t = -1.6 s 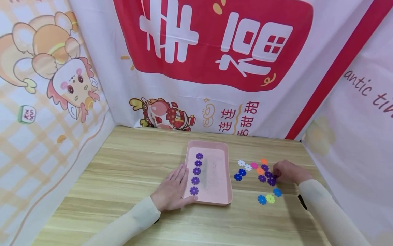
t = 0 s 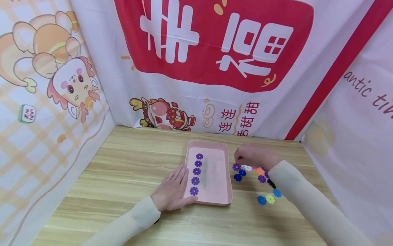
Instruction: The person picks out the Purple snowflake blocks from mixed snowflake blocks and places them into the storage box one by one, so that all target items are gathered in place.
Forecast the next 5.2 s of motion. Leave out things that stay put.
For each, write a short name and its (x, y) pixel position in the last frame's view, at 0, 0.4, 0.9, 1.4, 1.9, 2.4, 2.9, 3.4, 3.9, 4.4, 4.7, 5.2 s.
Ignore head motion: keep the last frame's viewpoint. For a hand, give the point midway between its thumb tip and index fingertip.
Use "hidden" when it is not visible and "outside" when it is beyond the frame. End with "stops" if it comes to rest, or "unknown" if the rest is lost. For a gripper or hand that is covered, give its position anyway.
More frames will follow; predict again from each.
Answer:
purple snowflake block: (236, 167) (220, 180) (218, 192) stops
purple snowflake block: (271, 182) (271, 182) (271, 182) (271, 182) (271, 182) (271, 182) (271, 182) (271, 182) (271, 182) (272, 181) (271, 182) (252, 170)
right hand: (234, 165) (217, 177) (213, 187) (211, 189) (212, 189) (215, 185) (243, 176) (267, 181) (266, 184) (268, 182) (268, 179) (249, 168)

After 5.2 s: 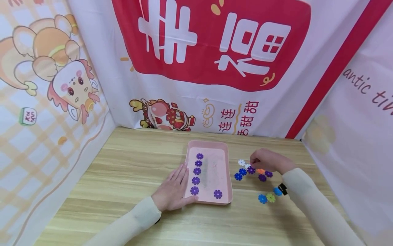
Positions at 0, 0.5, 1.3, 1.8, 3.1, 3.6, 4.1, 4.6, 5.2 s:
purple snowflake block: (251, 169) (226, 170) (217, 183) stops
purple snowflake block: (262, 178) (262, 178) (262, 178) (262, 178) (262, 178) (261, 177) (262, 178) (248, 170) (223, 167)
right hand: (249, 168) (224, 166) (211, 178) (213, 176) (258, 179) (256, 178) (259, 176) (246, 166) (220, 163)

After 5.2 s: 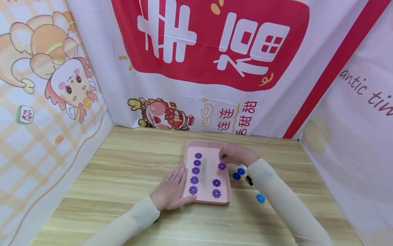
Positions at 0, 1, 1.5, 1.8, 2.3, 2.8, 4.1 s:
purple snowflake block: (222, 166) (216, 173) stops
purple snowflake block: (267, 173) (267, 173) (267, 173) (267, 173) (267, 173) (266, 172) (236, 158)
right hand: (219, 163) (211, 166) (235, 162) (255, 164) (264, 174) (263, 173) (234, 157)

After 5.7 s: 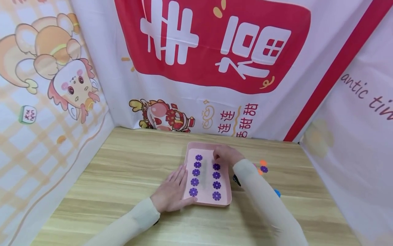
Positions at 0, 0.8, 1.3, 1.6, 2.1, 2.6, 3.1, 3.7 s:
purple snowflake block: (264, 169) (264, 169) (264, 169) (264, 168) (262, 168) (263, 167) (245, 153) (220, 154)

